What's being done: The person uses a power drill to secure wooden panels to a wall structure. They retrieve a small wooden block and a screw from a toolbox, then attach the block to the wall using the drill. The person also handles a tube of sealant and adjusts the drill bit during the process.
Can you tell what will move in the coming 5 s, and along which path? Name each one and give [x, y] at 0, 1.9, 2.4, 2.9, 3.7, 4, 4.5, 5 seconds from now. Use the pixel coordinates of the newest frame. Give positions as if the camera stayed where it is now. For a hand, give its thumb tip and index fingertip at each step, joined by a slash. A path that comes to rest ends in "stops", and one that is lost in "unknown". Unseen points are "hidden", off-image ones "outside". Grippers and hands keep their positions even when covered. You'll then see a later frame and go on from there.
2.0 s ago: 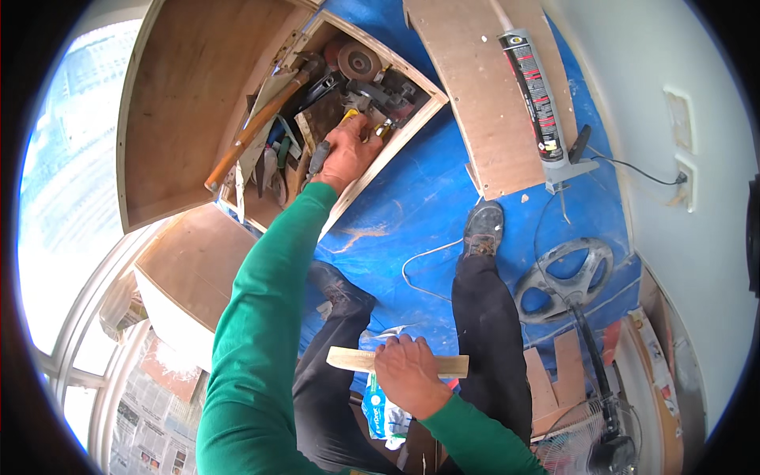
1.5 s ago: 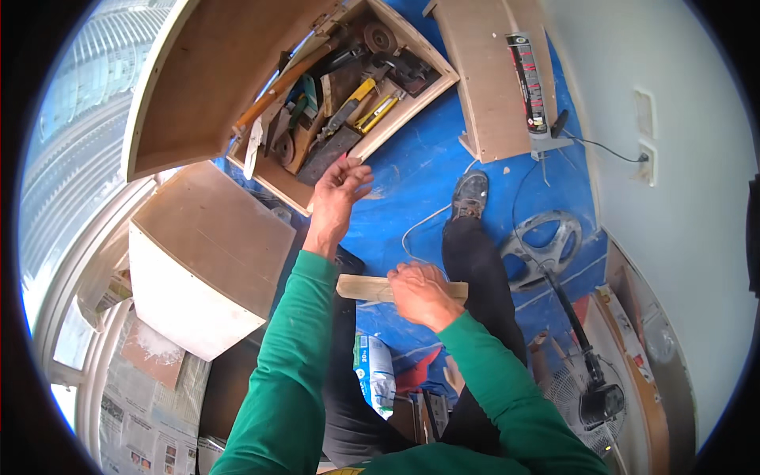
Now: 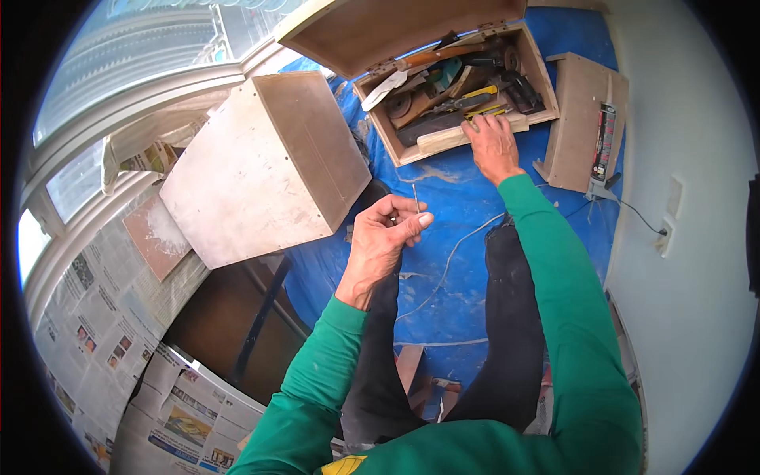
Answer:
teal power drill: hidden [383, 430] [383, 430] [383, 430] [383, 430] [384, 432] [386, 438] [390, 462]
thin drill bit: [417, 199] outside outside [474, 467] hidden hidden hidden hidden
left hand: [430, 218]/[423, 209] outside outside [471, 471]/[475, 463] [487, 440]/[485, 437] [490, 433]/[490, 429] [500, 437]/[498, 434] [514, 443]/[515, 436]
right hand: [476, 138]/[468, 123] outside outside [407, 427]/[403, 422] [362, 392]/[360, 389] [378, 405]/[375, 403] [368, 424]/[368, 423] [371, 445]/[375, 445]

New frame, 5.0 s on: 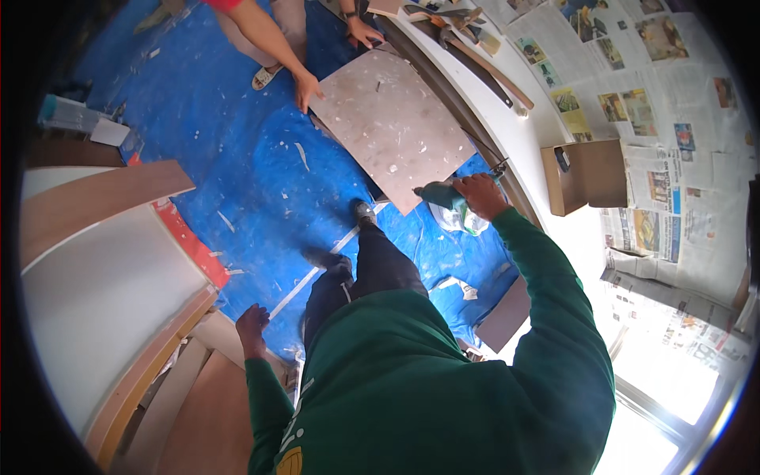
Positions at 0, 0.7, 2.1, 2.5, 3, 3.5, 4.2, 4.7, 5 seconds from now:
teal power drill: [444, 196] [461, 173] [483, 221] [485, 216] [475, 220] [426, 249] [409, 245] [445, 236] [432, 238]
thick dark drill bit: hidden hidden hidden hidden hidden [370, 259] [347, 177] [353, 174] [346, 179]
left hand: [256, 308]/[260, 305] [250, 307]/[251, 306] [272, 306]/[272, 310] [315, 286]/[318, 289] [281, 265]/[285, 265] [330, 272]/[335, 270] [391, 224]/[382, 188] [408, 224]/[387, 179] [360, 198]/[383, 178]
right hand: [467, 193]/[459, 185] [484, 176]/[480, 166] [502, 223]/[504, 209] [502, 222]/[503, 207] [496, 228]/[499, 213] [453, 254]/[457, 234] [440, 222]/[431, 208] [417, 188]/[408, 181] [492, 145]/[492, 146]

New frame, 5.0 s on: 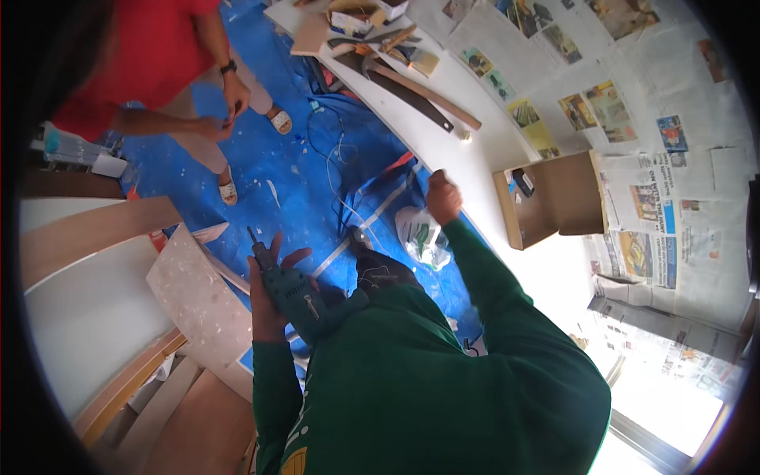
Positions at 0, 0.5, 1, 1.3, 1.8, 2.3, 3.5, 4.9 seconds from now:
teal power drill: [297, 297] [305, 288] [278, 310] [272, 319] [269, 314] [264, 309] [277, 310] [293, 290]
thick dark drill bit: [252, 234] [266, 229] [226, 252] [216, 266] [218, 259] [210, 262] [232, 253] [244, 222]
metal chuck key: hidden hidden hidden hidden [361, 260] [377, 251] [271, 264] [272, 230]
left hand: [244, 257]/[277, 233] [263, 252]/[295, 235] [227, 278]/[257, 255] [220, 291]/[247, 268] [222, 285]/[254, 271] [218, 284]/[244, 279] [234, 278]/[261, 262] [254, 248]/[272, 235]
right hand: [427, 178]/[429, 179] [453, 173]/[458, 175] [360, 276]/[353, 273] [362, 265]/[358, 266] [362, 268]/[357, 259] [367, 262]/[370, 260] [279, 257]/[278, 247] [268, 229]/[280, 234]

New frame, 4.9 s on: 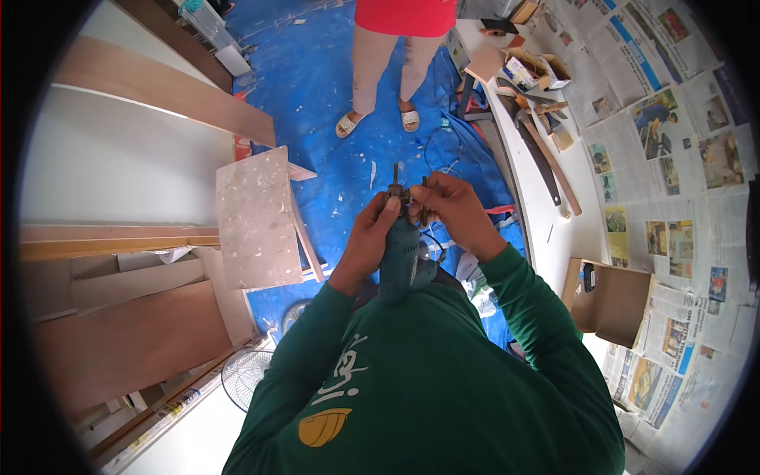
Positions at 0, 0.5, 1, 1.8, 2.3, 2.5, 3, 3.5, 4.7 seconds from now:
teal power drill: [400, 252] [403, 248] [404, 256] [407, 263] [433, 255] [425, 259] [426, 253] [428, 255] [437, 261]
thick dark drill bit: [395, 173] [397, 177] [398, 181] [401, 187] [442, 184] [427, 185] [425, 181] [431, 186] hidden
metal chuck key: [418, 194] [414, 196] [410, 199] [453, 219] [449, 225] [448, 228] [448, 202] hidden hidden
left hand: [394, 198]/[408, 199] [385, 187]/[405, 189] [384, 193]/[418, 218] [407, 197]/[423, 216] [439, 209]/[447, 217] [428, 209]/[437, 212] [409, 196]/[438, 210] [421, 203]/[443, 214] [429, 210]/[450, 221]
right hand: [418, 190]/[421, 201] [394, 171]/[409, 192] [416, 209]/[417, 197] [460, 221]/[448, 224] [443, 245]/[442, 249] [455, 223]/[450, 233] [457, 203]/[457, 206] [459, 209]/[456, 212] [468, 217]/[464, 207]

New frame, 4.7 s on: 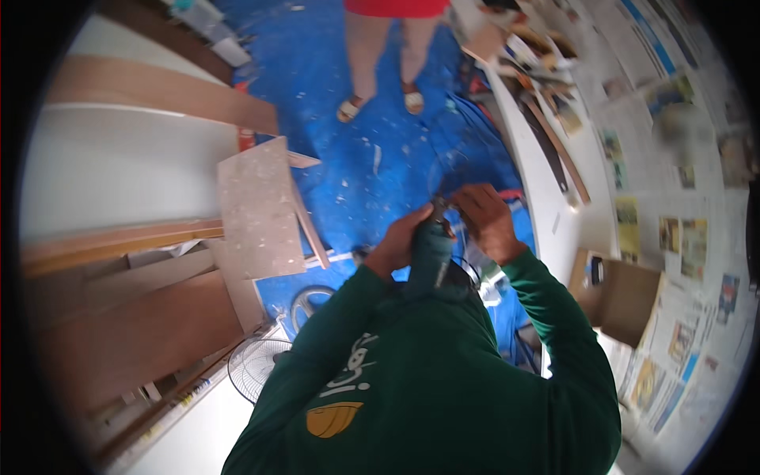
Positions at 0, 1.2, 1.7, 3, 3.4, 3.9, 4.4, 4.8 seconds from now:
teal power drill: [430, 255] [443, 262] [446, 264] [445, 259] [444, 255] [383, 271] [346, 298] [355, 300]
thin drill bit: [558, 236] [558, 236] [558, 236] [558, 236] [528, 228] [376, 191] [280, 256] [278, 247]
left hand: [422, 203]/[445, 213] [447, 207]/[460, 229] [459, 221]/[457, 238] [459, 223]/[459, 239] [438, 202]/[462, 222] [354, 225]/[403, 233] [305, 252]/[364, 247] [318, 246]/[377, 242]
right hand: [463, 211]/[458, 200] [488, 184]/[478, 192] [524, 246]/[520, 251] [569, 250]/[572, 250] [549, 229]/[552, 234] [399, 191]/[396, 175] [338, 239]/[333, 224] [334, 239]/[334, 230]

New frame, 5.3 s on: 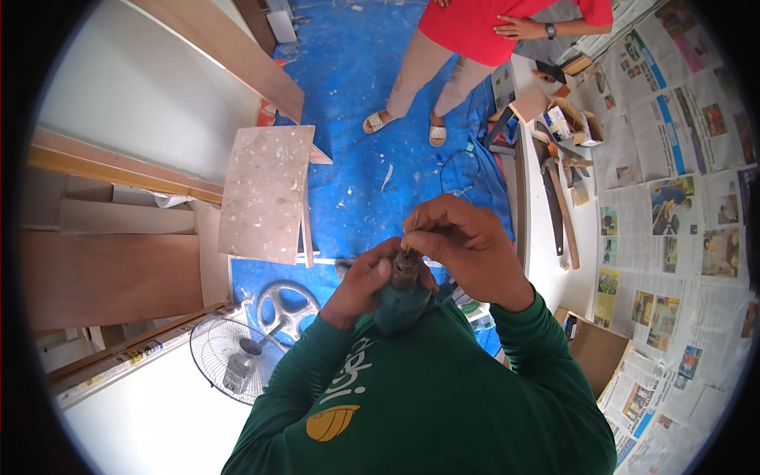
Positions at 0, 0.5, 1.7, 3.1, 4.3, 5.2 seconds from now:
thin drill bit: [413, 232] [407, 239] [402, 229] [400, 239] stops
left hand: [380, 262]/[427, 247] [391, 247]/[420, 239] [393, 287]/[415, 247] [377, 276]/[415, 256] [381, 268]/[414, 263] [367, 269]/[410, 256]
right hand: [416, 240]/[415, 231] [412, 247]/[410, 240] [408, 233]/[405, 230] [405, 241]/[402, 240] stops

